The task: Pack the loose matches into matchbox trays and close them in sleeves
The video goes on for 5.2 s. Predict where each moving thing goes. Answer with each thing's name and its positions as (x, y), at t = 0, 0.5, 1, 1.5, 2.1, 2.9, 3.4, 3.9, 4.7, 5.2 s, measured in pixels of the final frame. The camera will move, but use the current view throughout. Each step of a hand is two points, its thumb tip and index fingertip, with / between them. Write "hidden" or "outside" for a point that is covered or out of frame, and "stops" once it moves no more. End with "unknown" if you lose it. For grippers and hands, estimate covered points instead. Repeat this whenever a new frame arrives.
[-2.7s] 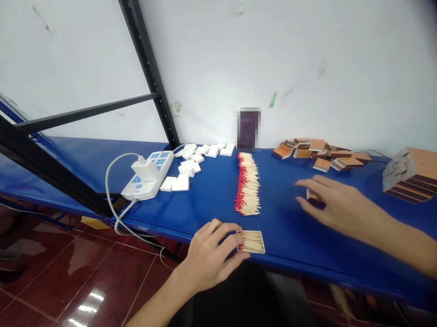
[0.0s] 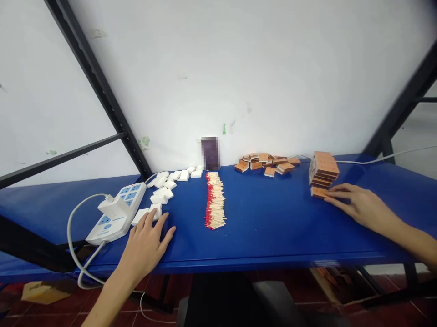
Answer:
white matchbox tray: (156, 212) (169, 232) (199, 257) (222, 247) (222, 247) (222, 247) (222, 248) (220, 247) (218, 254) (218, 254)
left hand: (171, 227)/(167, 215) (173, 242)/(179, 228) (195, 265)/(201, 238) (203, 244)/(205, 237) (200, 259)/(194, 269) (207, 246)/(208, 244) (209, 247)/(210, 237) (223, 262)/(213, 235) (219, 266)/(213, 250) (217, 267)/(212, 245)
right hand: (328, 198)/(324, 196) (302, 198)/(296, 193) (261, 190)/(259, 183) (227, 225)/(226, 226) (226, 223)/(230, 221) (226, 227)/(226, 230) (221, 223)/(221, 226) (220, 227)/(221, 228) (220, 235)/(220, 236) (223, 233)/(225, 237)

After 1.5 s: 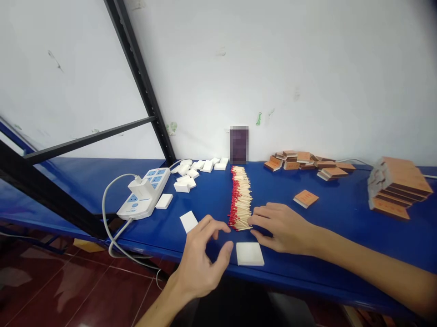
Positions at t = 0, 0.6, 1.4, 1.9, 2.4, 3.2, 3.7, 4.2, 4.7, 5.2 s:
white matchbox tray: (250, 253) (250, 253) (250, 253) (249, 254) (247, 253) (243, 259) stops
left hand: (229, 246)/(232, 239) (224, 261)/(217, 272) (230, 247)/(232, 244) (233, 249)/(234, 237) (250, 272)/(238, 236) (243, 273)/(236, 253) (241, 273)/(236, 247) (237, 269)/(235, 247) (237, 272)/(232, 238) (239, 276)/(233, 237)
right hand: (255, 229)/(253, 229) (253, 226)/(258, 224) (253, 230)/(253, 233) (248, 224)/(246, 227) (246, 228)/(246, 230) (246, 238)/(245, 239) (250, 237)/(251, 241) (253, 243)/(252, 251) (253, 244)/(246, 248) (253, 242)/(252, 251)

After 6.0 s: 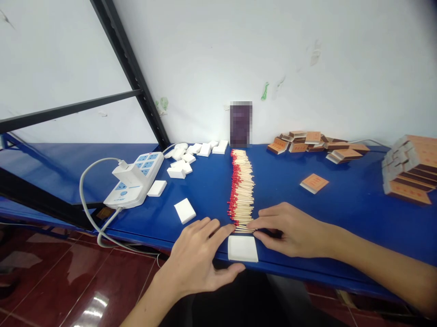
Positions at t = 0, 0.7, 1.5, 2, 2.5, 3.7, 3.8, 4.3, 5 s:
left hand: (239, 265)/(233, 227) (240, 267)/(234, 228) (242, 276)/(234, 226) (242, 275)/(235, 228) (242, 273)/(234, 226) (241, 269)/(231, 218) (242, 268)/(230, 218) (242, 271)/(232, 223) (243, 274)/(235, 225)
right hand: (257, 233)/(260, 242) (258, 236)/(244, 235) (256, 232)/(250, 235) (258, 234)/(250, 237) (255, 230)/(253, 236) (255, 227)/(244, 228) (256, 228)/(247, 232) (256, 228)/(254, 236) (262, 223)/(255, 231)

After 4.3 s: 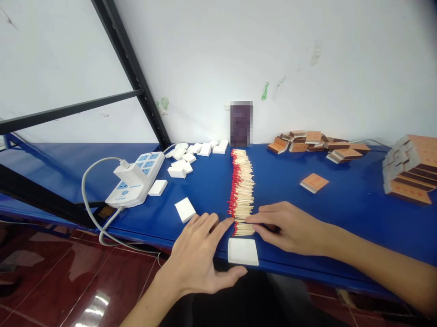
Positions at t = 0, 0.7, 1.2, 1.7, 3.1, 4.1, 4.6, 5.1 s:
small bunch of red-tipped matches: (244, 229) (245, 229) (245, 229) (245, 231) (246, 233) (252, 232) stops
left hand: (241, 270)/(232, 222) (243, 273)/(235, 224) (244, 272)/(235, 224) (244, 271)/(235, 225) (241, 276)/(234, 248) stops
right hand: (256, 226)/(254, 235) (261, 222)/(254, 230) (259, 222)/(254, 226) (254, 230)/(251, 231) (248, 232)/(248, 238) (256, 233)/(260, 236) stops

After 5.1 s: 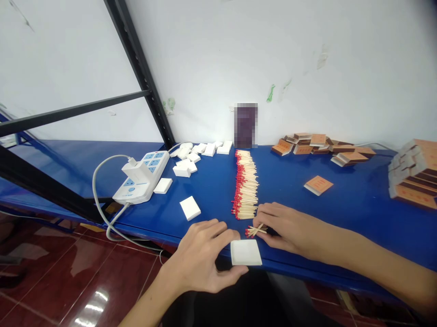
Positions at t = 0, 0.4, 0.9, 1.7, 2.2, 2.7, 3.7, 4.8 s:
white matchbox tray: (246, 253) (246, 252) (247, 247) (246, 248) (246, 246) (244, 240) stops
small bunch of red-tipped matches: (256, 231) (255, 230) (251, 245) (243, 248) (245, 248) (246, 244) stops
left hand: (244, 268)/(239, 243) (243, 266)/(238, 242) (248, 263)/(239, 240) (246, 258)/(240, 239) (246, 259)/(240, 236) (240, 249)/(240, 237) (248, 251)/(242, 238) (248, 254)/(239, 242)
right hand: (259, 232)/(258, 234) (260, 227)/(257, 232) (258, 242)/(253, 248) (252, 264)/(253, 267) (262, 246)/(260, 257) (262, 228)/(260, 235) (256, 241)/(251, 244) (262, 230)/(255, 231)

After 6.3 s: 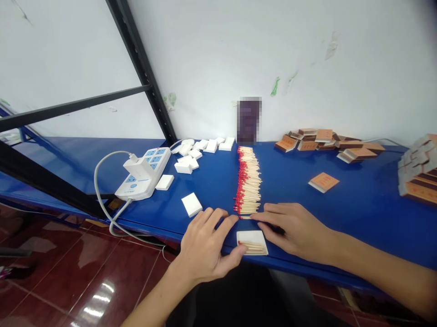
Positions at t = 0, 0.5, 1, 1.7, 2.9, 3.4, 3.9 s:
left hand: (245, 245)/(238, 220) (249, 246)/(239, 213) (251, 249)/(239, 216) (248, 245)/(236, 212) (247, 244)/(235, 211) (248, 245)/(236, 211) (247, 244)/(238, 215)

